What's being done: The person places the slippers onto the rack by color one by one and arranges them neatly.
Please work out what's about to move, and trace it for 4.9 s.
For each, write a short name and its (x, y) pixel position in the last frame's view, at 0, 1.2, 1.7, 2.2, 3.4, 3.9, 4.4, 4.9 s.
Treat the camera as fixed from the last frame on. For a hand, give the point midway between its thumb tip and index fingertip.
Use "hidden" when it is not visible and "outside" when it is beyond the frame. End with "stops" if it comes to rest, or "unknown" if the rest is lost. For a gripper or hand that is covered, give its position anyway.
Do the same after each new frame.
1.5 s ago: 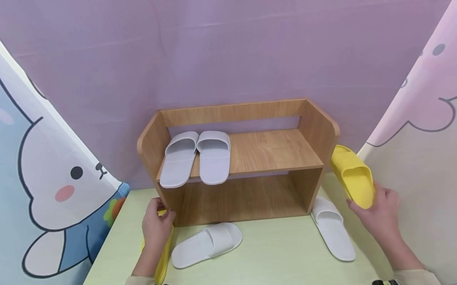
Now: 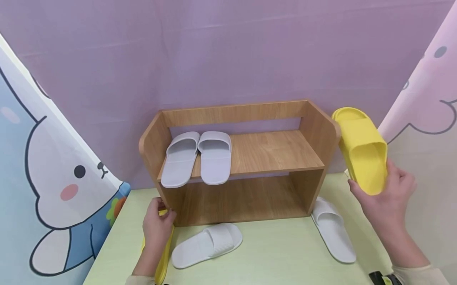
yellow slipper: (361, 150) (363, 137) (350, 137) (331, 139) (300, 141) (294, 144) (294, 144) (295, 148)
right hand: (368, 172) (367, 163) (357, 163) (341, 164) (310, 161) (304, 160) stops

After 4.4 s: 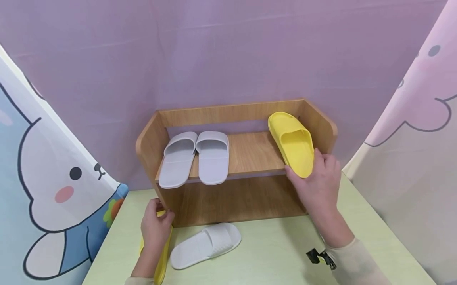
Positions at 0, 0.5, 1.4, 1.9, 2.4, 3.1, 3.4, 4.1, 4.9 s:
right hand: (300, 159) (302, 161) (297, 160) (295, 159) (297, 160) (311, 167) (321, 172) (325, 181) (321, 185)

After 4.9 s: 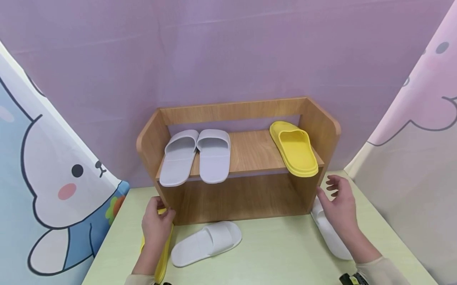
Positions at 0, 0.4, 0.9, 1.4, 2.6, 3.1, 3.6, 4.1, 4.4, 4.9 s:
left hand: (166, 205) (166, 205) (167, 205) (167, 205) (166, 206) (164, 213) (163, 223) (157, 235) (155, 246) (153, 256)
right hand: (323, 184) (319, 186) (316, 188) (315, 189) stops

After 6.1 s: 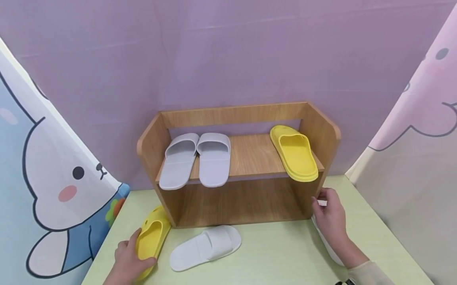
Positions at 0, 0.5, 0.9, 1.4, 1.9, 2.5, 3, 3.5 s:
yellow slipper: (151, 240) (149, 231) (146, 220) (138, 208) (133, 201) (127, 192) (123, 184) (115, 179)
left hand: (147, 246) (142, 238) (138, 230) (131, 223) (127, 217) (122, 211) (120, 204) (117, 201)

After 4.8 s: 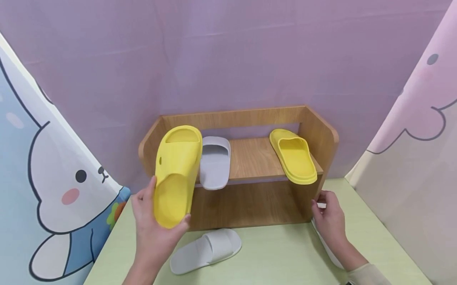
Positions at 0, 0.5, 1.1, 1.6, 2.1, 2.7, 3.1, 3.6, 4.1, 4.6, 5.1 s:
yellow slipper: (176, 175) (198, 171) (228, 169) (242, 165) (244, 162) (250, 161) (250, 161) (254, 159) (256, 160) (261, 160) (264, 159)
left hand: (172, 199) (190, 194) (218, 187) (230, 179) (234, 175) (242, 174) (245, 173) (251, 172) (257, 176) (264, 179) (267, 176)

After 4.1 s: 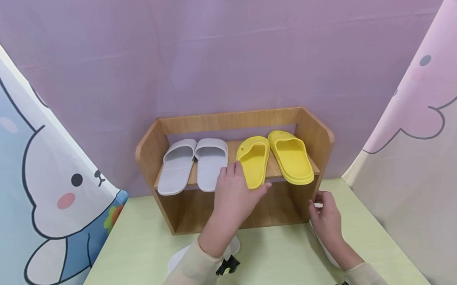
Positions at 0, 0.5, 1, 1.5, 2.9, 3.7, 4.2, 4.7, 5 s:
yellow slipper: (253, 161) (259, 161) (262, 160) stops
left hand: (255, 177) (262, 179) (265, 176) (266, 174) (264, 175) (253, 194) (240, 217) (224, 233) (216, 240)

